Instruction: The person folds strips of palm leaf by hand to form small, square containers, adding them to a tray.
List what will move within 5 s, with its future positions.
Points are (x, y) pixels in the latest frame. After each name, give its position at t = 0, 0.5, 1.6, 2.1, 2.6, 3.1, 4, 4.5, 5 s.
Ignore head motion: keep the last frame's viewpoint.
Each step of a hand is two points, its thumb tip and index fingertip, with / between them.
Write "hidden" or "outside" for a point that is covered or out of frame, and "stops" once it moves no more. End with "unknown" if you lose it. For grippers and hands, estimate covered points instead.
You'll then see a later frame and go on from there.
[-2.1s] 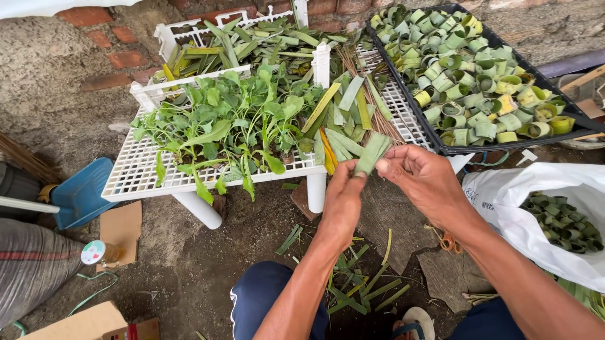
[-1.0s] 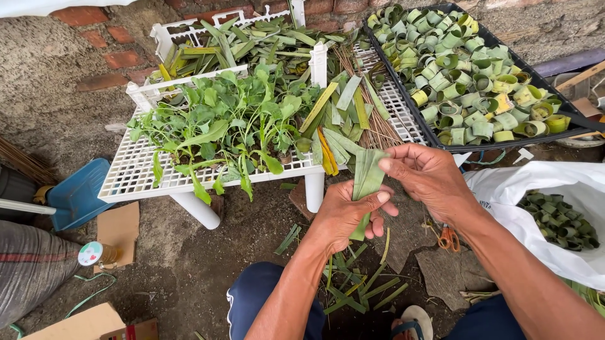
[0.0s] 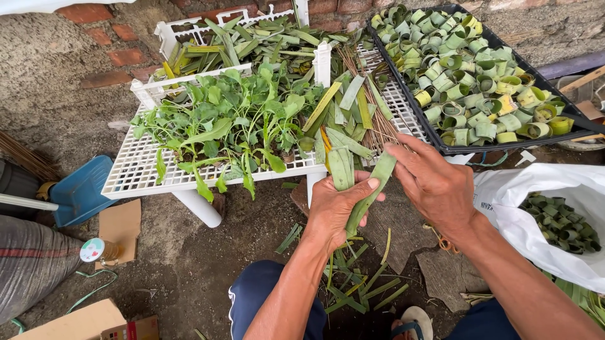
bunch of green leaf strips: (341, 172) (350, 177) (346, 186) (296, 248) (293, 274) (323, 267) (321, 269) (344, 281) (333, 269)
green leaf strip: (372, 191) (384, 192) (372, 210) (339, 259) (328, 268) (360, 274) (357, 266) (358, 263) (367, 268)
left hand: (377, 181)/(373, 180) (381, 191)/(376, 187) (371, 208)/(366, 207) (324, 248)/(325, 236) (316, 271)/(322, 256) (357, 276)/(344, 263) (353, 269)/(352, 264) (357, 276)/(361, 269) (365, 273)/(363, 264)
right hand: (399, 160)/(387, 149) (403, 154)/(395, 151) (389, 187)/(374, 177) (351, 259)/(337, 250) (338, 266)/(330, 255) (370, 269)/(363, 264) (379, 284)/(371, 273) (377, 277)/(365, 270) (382, 277)/(378, 275)

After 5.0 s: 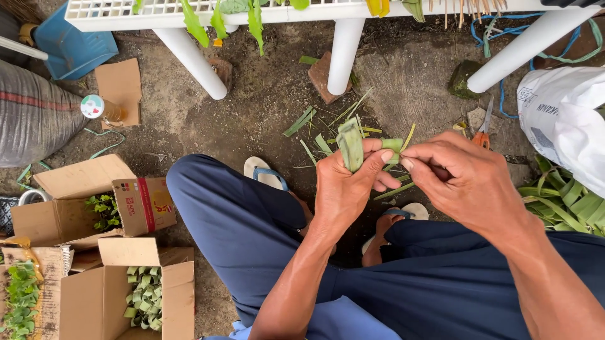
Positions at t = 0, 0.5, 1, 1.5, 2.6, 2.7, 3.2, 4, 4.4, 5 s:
bunch of green leaf strips: (351, 147) (353, 153) (360, 158) (362, 156) (408, 176) (410, 175) (350, 152) (364, 159) (357, 160) (331, 145)
green leaf strip: (392, 149) (402, 152) (408, 163) (409, 155) (410, 151) (414, 149) (394, 139) (396, 144) (391, 142) (371, 128)
thin wooden stick: hidden hidden hidden hidden hidden (392, 225) (430, 184) hidden hidden hidden
left hand: (388, 154)/(386, 147) (399, 158)/(402, 156) (405, 168)/(406, 170) (403, 160)/(411, 162) (395, 167)/(407, 157) (383, 176)/(407, 156) (391, 151)/(399, 145) (391, 156)/(398, 154) (382, 154)/(388, 150) (370, 138)/(375, 133)
right hand: (410, 160)/(405, 157) (429, 168)/(418, 158) (427, 171)/(417, 169) (423, 170)/(418, 159) (430, 166)/(412, 172) (425, 164)/(414, 166) (460, 127)/(454, 130) (413, 150)/(410, 153) (409, 147)/(409, 150) (438, 122)/(430, 123)

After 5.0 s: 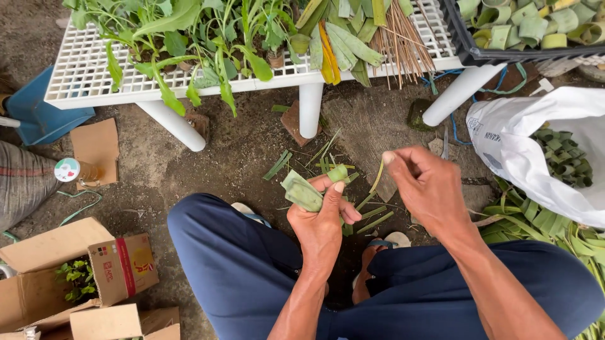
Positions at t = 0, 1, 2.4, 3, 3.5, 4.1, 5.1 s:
bunch of green leaf strips: (303, 193) (299, 177) (353, 203) (328, 193) (342, 201) (333, 194) (325, 193)
green leaf strip: (337, 174) outside hidden hidden hidden hidden hidden
green leaf strip: hidden hidden (384, 220) (362, 191) (370, 198) (369, 205) (353, 193)
left hand: (338, 183)/(341, 178) (325, 173)/(332, 171) (389, 219)/(382, 218) (355, 200)/(341, 168) (357, 210)/(361, 189) (369, 207)/(365, 204) (355, 197)/(350, 190)
right hand: (395, 163)/(388, 164) outside (412, 183)/(395, 178) (376, 204)/(374, 181) (377, 203)/(376, 195) (376, 200)/(375, 197) (373, 209)/(361, 194)

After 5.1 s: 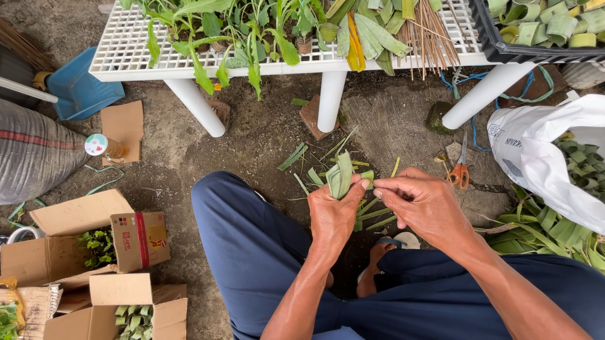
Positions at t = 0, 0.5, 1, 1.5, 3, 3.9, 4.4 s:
bunch of green leaf strips: (339, 178) (359, 180) (334, 181) (340, 184) (348, 184) (323, 168) (332, 173)
green leaf strip: (367, 178) (378, 179) (372, 185) (375, 193) (374, 173) (430, 109) hidden
left hand: (368, 184)/(364, 177) (372, 188)/(373, 184) (374, 191)/(371, 186) (380, 200)/(378, 195) (370, 185)/(375, 180) (353, 164)/(356, 156) (339, 177)/(345, 159)
right hand: (386, 194)/(375, 179) (386, 191)/(378, 182) (393, 193)/(377, 187) (390, 197)/(373, 194) (387, 177)/(383, 181) (439, 123)/(434, 123) outside

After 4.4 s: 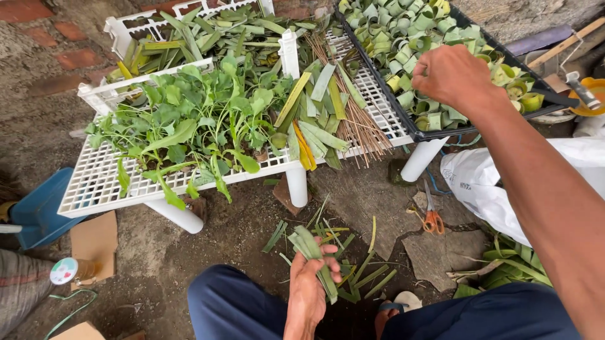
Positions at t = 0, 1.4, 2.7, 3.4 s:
bunch of green leaf strips: (312, 257) (352, 281) (342, 282) (338, 270)
green leaf strip: hidden (379, 287) (403, 249) (378, 266)
left hand: (320, 260)/(321, 240) (383, 281)/(379, 284) (349, 267)/(361, 254) (373, 273)/(373, 268)
right hand: (422, 79)/(421, 86) (402, 236)/(379, 241) (408, 218)/(399, 213) (378, 243)/(369, 234)

